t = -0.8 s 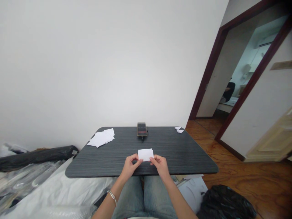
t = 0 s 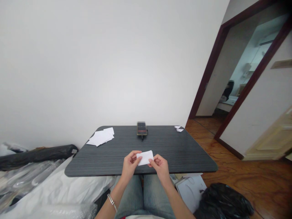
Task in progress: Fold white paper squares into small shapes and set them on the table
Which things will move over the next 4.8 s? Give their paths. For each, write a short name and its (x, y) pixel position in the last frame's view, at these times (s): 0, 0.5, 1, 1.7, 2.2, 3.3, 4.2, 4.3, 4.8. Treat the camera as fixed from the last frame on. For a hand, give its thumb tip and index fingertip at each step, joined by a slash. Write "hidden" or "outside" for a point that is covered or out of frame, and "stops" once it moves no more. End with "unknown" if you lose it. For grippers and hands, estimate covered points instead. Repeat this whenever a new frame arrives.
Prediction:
left hand: (143, 158)/(141, 154) (143, 158)/(142, 154) (143, 158)/(142, 154) (142, 156)/(141, 153) (148, 160)/(146, 157) (151, 162)/(150, 168) (147, 163)/(146, 166) stops

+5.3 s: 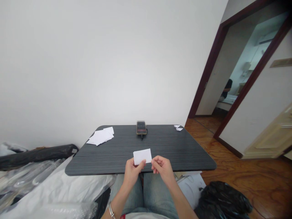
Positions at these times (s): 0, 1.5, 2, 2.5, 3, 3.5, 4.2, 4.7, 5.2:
white paper sheet: (142, 156) (144, 155) (146, 153) (143, 155) (145, 154) (147, 154) (147, 160) (146, 165) (147, 168)
left hand: (146, 160)/(145, 164) (147, 161)/(146, 166) (141, 160)/(140, 164) (148, 162)/(147, 164) (143, 160)/(142, 165) (140, 159)/(142, 162) (143, 160)/(141, 162) (143, 158)/(142, 155) (146, 161)/(144, 159)

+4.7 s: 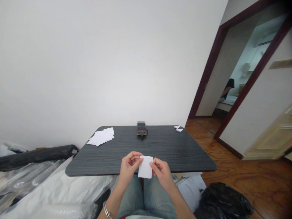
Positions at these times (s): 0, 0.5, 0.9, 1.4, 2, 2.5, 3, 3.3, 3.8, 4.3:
white paper sheet: (146, 167) (147, 169) (149, 173) (150, 172) (146, 167) (144, 163) (148, 173) (148, 166) stops
left hand: (143, 159)/(142, 156) (146, 162)/(144, 160) (148, 162)/(146, 162) (147, 161)/(146, 165) (142, 157)/(142, 162) (139, 155)/(140, 159) (146, 161)/(144, 166) (147, 161)/(146, 166) (148, 165)/(149, 161) (147, 162)/(148, 160)
right hand: (150, 162)/(153, 171) (152, 160)/(153, 167) (151, 160)/(154, 168) (151, 160)/(153, 166) (151, 164)/(153, 171) (154, 166)/(155, 171) (153, 170)/(149, 173) (152, 167)/(152, 172) (153, 164)/(154, 171) (152, 162)/(153, 163)

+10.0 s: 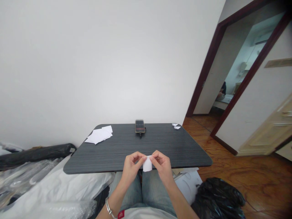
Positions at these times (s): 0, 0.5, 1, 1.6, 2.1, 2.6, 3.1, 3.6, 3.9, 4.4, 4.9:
white paper sheet: (147, 164) (147, 165) (144, 161) (142, 160) (145, 164) (142, 160) (144, 161) (146, 159) stops
left hand: (147, 157)/(147, 160) (148, 157)/(146, 161) (144, 154)/(144, 158) (142, 152)/(141, 155) (146, 155)/(145, 159) (142, 152)/(141, 156) (143, 153)/(144, 159) (143, 154)/(142, 160) (142, 153)/(143, 159) (145, 156)/(144, 154) (145, 156)/(145, 154)
right hand: (151, 157)/(152, 161) (148, 159)/(150, 163) (147, 161)/(149, 166) (148, 162)/(150, 166) (146, 157)/(147, 161) (148, 161)/(149, 165) (147, 159)/(148, 166) (150, 158)/(151, 165) (149, 157)/(151, 164) (150, 157)/(151, 156) (150, 157)/(149, 155)

